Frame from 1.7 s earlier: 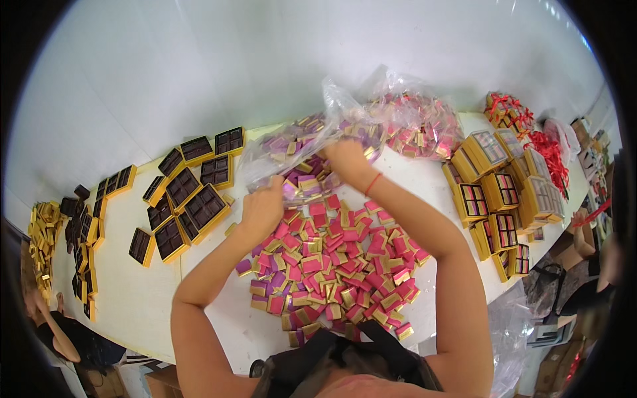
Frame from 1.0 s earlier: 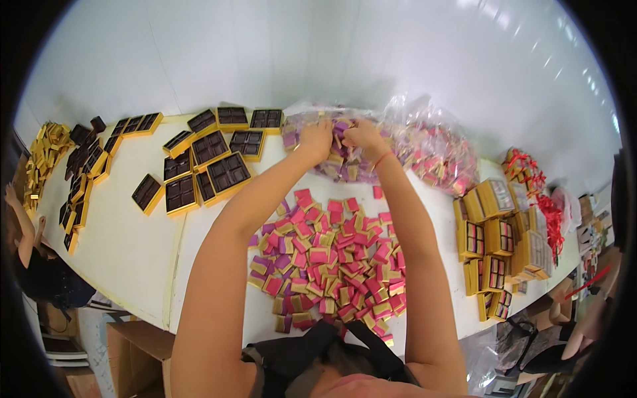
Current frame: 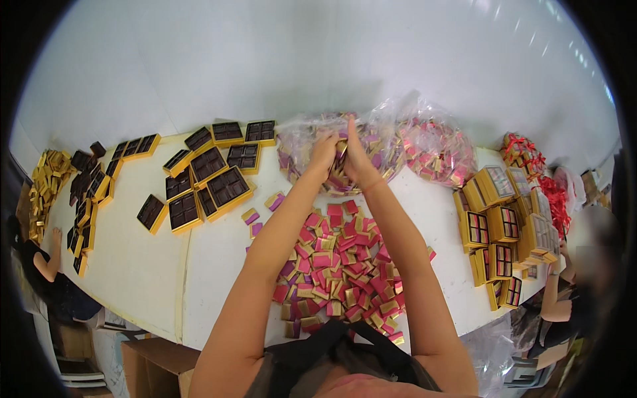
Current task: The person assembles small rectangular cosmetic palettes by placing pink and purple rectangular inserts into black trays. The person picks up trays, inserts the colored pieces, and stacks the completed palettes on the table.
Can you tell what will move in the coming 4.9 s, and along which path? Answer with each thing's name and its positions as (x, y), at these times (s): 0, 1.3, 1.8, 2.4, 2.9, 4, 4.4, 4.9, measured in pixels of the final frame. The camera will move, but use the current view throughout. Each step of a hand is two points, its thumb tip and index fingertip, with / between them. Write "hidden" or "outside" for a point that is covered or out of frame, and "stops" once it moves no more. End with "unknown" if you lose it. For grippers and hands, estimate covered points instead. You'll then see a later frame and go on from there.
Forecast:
clear plastic bag of purple pieces: (338, 151) (338, 151) (338, 151) (338, 151) (338, 151) (338, 151) (348, 158) (354, 140)
left hand: (331, 134)/(337, 132) (327, 172)/(336, 169) (335, 165)/(329, 162) (330, 153)/(331, 148) (318, 200)/(324, 197) (319, 153)/(324, 155) (297, 193)/(297, 202) (315, 86)/(316, 101)
right hand: (351, 120)/(323, 133) (337, 162)/(325, 171) (332, 170)/(339, 172) (343, 163)/(327, 159) (347, 195)/(335, 190) (329, 147)/(323, 157) (349, 204)/(352, 200) (401, 115)/(403, 122)

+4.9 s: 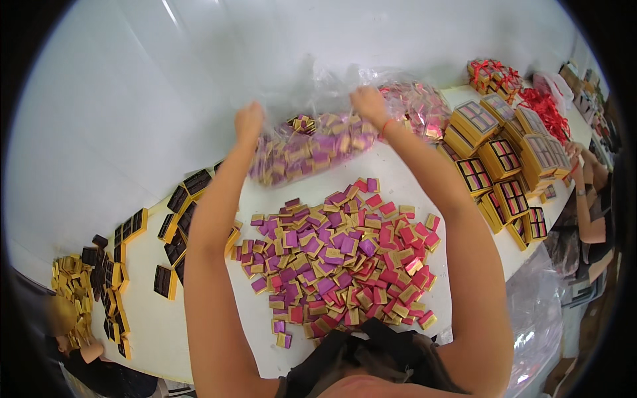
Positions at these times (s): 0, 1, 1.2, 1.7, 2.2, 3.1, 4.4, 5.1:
clear plastic bag of purple pieces: (311, 141) (321, 133) (314, 148) stops
pile of pink and purple pieces: (338, 261) (338, 261) (338, 261) (338, 264) (335, 204) stops
black and gold tray: hidden hidden hidden hidden hidden (341, 320) (361, 317) (360, 317)
pink and gold insert: hidden hidden hidden hidden hidden (360, 259) (349, 311) (347, 311)
purple and gold insert: hidden hidden hidden hidden hidden hidden (364, 261) (364, 311)
left hand: (254, 106)/(262, 119) (320, 132)/(291, 121) (282, 213)/(275, 188) (350, 343)/(331, 303) (354, 254)/(332, 231) (363, 341)/(350, 330) (359, 339)/(350, 312) (357, 339)/(351, 315)
right hand: (347, 95)/(353, 100) (349, 124)/(365, 102) (402, 231)/(402, 181) (368, 341)/(373, 296) (372, 240)/(385, 196) (357, 267)/(361, 253) (365, 259)/(359, 248) (372, 304)/(369, 301)

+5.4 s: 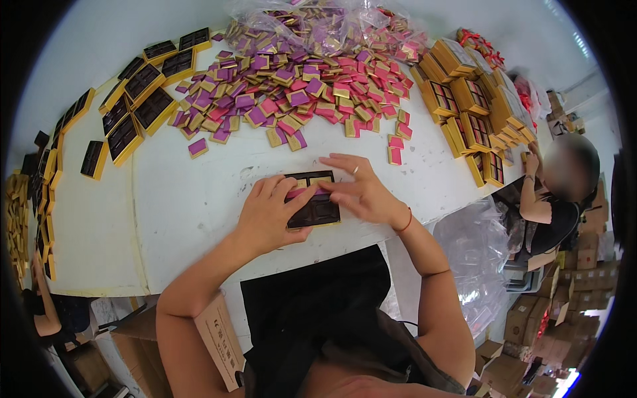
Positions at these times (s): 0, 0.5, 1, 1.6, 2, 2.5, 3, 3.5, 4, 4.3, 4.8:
black and gold tray: (311, 199) (310, 197) (309, 198) (312, 198) (309, 201) (309, 201) (309, 202) (311, 200) (310, 208) (409, 198) (470, 170)
pink and gold insert: (352, 128) (359, 134) (326, 207) (326, 208) (326, 208) (326, 208) hidden hidden hidden hidden hidden
purple and gold insert: (297, 140) (297, 140) (297, 140) (297, 140) (313, 151) (342, 163) (304, 212) (302, 213) (303, 220) (400, 198) hidden
left hand: (305, 228)/(313, 190) (300, 228)/(295, 176) (301, 229)/(297, 180) (302, 230)/(298, 177) (299, 231)/(294, 173) (299, 230)/(294, 173) (304, 232)/(296, 170) (303, 230)/(296, 172) (291, 238)/(294, 193) (217, 174)/(209, 140) (126, 209)/(96, 200)
right hand: (337, 189)/(328, 179) (351, 143)/(352, 133) (331, 206)/(329, 192) (312, 159)/(315, 144) (313, 153)/(307, 136) (345, 170)/(343, 154) (305, 219)/(302, 199) (315, 241)/(307, 215) (308, 240)/(299, 188) (393, 217)/(409, 185) (455, 172)/(484, 165)

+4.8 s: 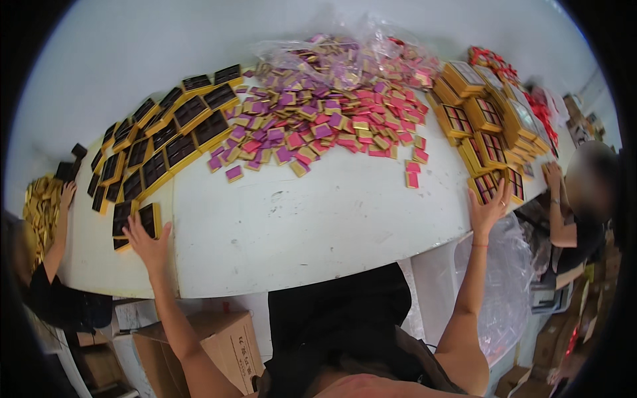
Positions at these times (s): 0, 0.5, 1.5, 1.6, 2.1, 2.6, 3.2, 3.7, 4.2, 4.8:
black and gold tray: (148, 222) (181, 235) (333, 225) (335, 229) (330, 229) (332, 228) (332, 229) (337, 228) stops
pink and gold insert: (412, 180) (412, 180) (322, 215) (326, 218) (324, 217) (322, 216) hidden hidden (326, 220) (326, 220)
purple and gold insert: (300, 167) (300, 167) (300, 167) (300, 167) (305, 170) (339, 186) (337, 218) (343, 217) stops
pink and gold insert: hidden hidden hidden hidden hidden (308, 154) (308, 154) (308, 151) (354, 237) (352, 238)
left hand: (165, 224)/(137, 213) (197, 252)/(186, 230) (334, 253)/(322, 202) (335, 258)/(324, 208) (330, 260)/(328, 218) (330, 257)/(331, 219) (334, 256)/(334, 212) (335, 258)/(331, 208) (334, 260)/(322, 204) (333, 259)/(322, 202)
right hand: (473, 191)/(500, 180) (400, 184)/(405, 180) (340, 215)/(331, 213) (342, 219)/(333, 218) (308, 175)/(297, 167) (343, 193)/(345, 182) (348, 224)/(341, 213) (312, 155)/(314, 145) (365, 236)/(359, 230) (330, 143)/(329, 129)

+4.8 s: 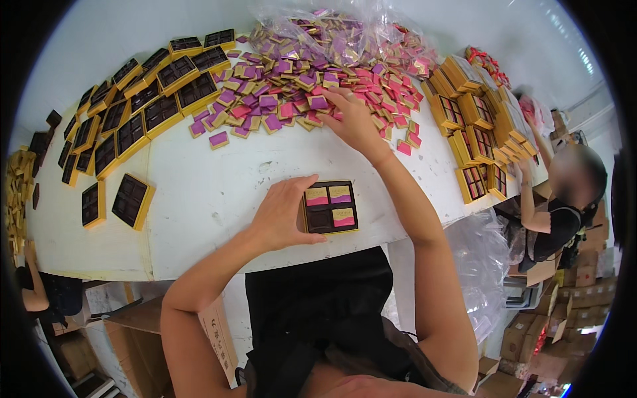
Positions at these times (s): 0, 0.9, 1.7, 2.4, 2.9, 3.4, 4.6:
black and gold tray: (330, 207) (327, 202) (477, 181) (456, 252) (456, 252) (437, 253) (477, 181)
black and gold tray: (132, 201) (132, 201) (128, 205) (292, 190) (291, 194) (285, 192) (303, 199)
purple and gold insert: (318, 101) (316, 219) hidden hidden hidden hidden hidden
left hand: (321, 239)/(314, 177) (322, 234)/(310, 174) (119, 204)/(101, 196) (266, 193)/(248, 161) (228, 181)/(223, 165) (229, 175)/(223, 161) (293, 234)/(274, 172)
right hand: (324, 117)/(325, 102) (323, 229)/(324, 208) (465, 191)/(487, 181) unknown

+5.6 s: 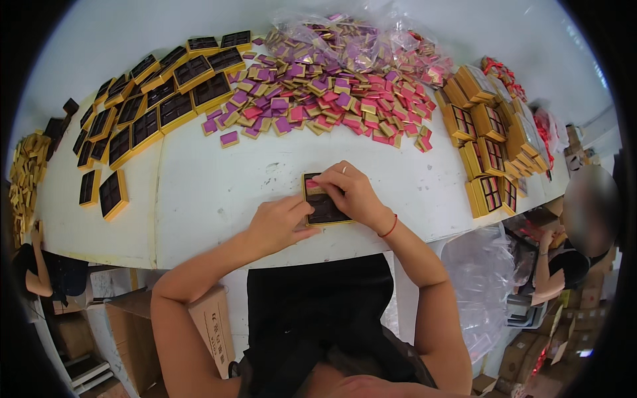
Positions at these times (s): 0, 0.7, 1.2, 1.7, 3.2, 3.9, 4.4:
purple and gold insert: hidden (353, 96) (351, 173) (342, 188) (345, 194) stops
pink and gold insert: hidden hidden hidden hidden (329, 211) (342, 222) (344, 222)
left hand: (315, 232)/(311, 208) (322, 237)/(326, 191) (318, 237)/(322, 190) (317, 236)/(318, 202) (314, 250)/(301, 181) (322, 242)/(311, 195) (322, 241)/(312, 195)
right hand: (325, 187)/(319, 181) (352, 106)/(355, 94) (357, 176)/(356, 165) (347, 190)/(338, 180) (338, 213)/(330, 203) (351, 230)/(345, 210) (316, 91)/(322, 79)

